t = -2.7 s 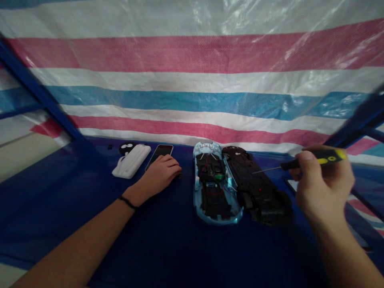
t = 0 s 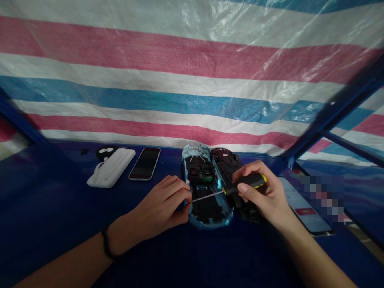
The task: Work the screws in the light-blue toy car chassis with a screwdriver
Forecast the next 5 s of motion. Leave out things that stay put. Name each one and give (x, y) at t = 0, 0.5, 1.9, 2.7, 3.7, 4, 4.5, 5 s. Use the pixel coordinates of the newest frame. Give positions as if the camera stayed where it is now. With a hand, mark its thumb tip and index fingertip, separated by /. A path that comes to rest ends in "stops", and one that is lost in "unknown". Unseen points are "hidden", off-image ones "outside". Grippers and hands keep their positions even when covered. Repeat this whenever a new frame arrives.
black and yellow screwdriver: (238, 187) (236, 189) (241, 189) (245, 186) (253, 191) (250, 193) (246, 200) (237, 194)
left hand: (187, 199)/(190, 205) (187, 199)/(190, 204) (190, 198)/(192, 200) (193, 201)/(192, 190) (203, 234)/(211, 235) stops
right hand: (235, 182)/(245, 178) (232, 185)/(242, 180) (236, 189)/(246, 183) (245, 188)/(246, 177) (236, 182)/(247, 188) (234, 183)/(244, 189) (227, 195)/(239, 196) (251, 186)/(228, 180)

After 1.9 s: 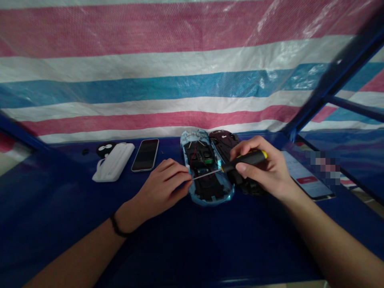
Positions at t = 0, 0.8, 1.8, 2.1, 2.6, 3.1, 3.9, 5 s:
black and yellow screwdriver: (238, 164) (242, 161) (250, 165) (248, 166) (243, 173) (233, 169) (244, 172) (240, 174)
left hand: (191, 180)/(192, 182) (193, 182)/(191, 172) (206, 210)/(214, 211) stops
right hand: (233, 164)/(243, 157) (241, 162)/(243, 152) (233, 158)/(244, 163) (230, 160)/(242, 164) (225, 172)/(236, 171) (245, 157)/(224, 157) (226, 174)/(245, 165) (237, 172)/(246, 167)

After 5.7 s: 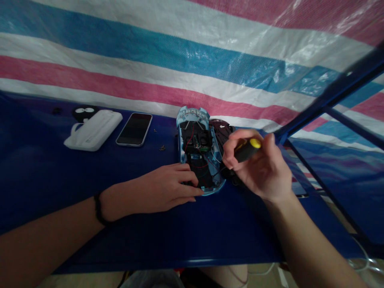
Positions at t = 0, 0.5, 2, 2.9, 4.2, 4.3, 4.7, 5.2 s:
black and yellow screwdriver: (242, 153) (239, 155) (254, 161) (251, 150) (247, 154) (246, 154) (246, 154) (243, 155)
left hand: (195, 197)/(203, 196) (196, 198)/(203, 196) (153, 150)/(154, 153) (181, 160)/(176, 163) (191, 156)/(188, 155) (191, 156)/(188, 154) (189, 151)/(189, 150) (193, 156)/(187, 163)
right hand: (267, 132)/(237, 146) (261, 136)/(237, 151) (266, 157)/(247, 164) (232, 143)/(237, 154) (249, 149)/(246, 147) (248, 150)/(247, 148) (251, 150)/(247, 147) (247, 152)/(246, 148)

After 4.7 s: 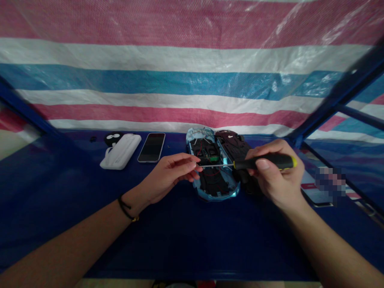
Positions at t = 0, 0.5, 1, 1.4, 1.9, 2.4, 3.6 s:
black and yellow screwdriver: (252, 163) (249, 164) (257, 152) (252, 162) (236, 171) (230, 178) (225, 179)
left hand: (200, 164)/(201, 162) (204, 169)/(200, 175) (201, 185)/(198, 185) (198, 199)/(197, 202) (194, 204)/(200, 204) stops
right hand: (255, 159)/(252, 156) (252, 161)/(252, 157) (256, 149)/(262, 147) (244, 159)/(242, 159) (217, 169)/(225, 175) (212, 178)/(220, 176) (207, 182)/(216, 180)

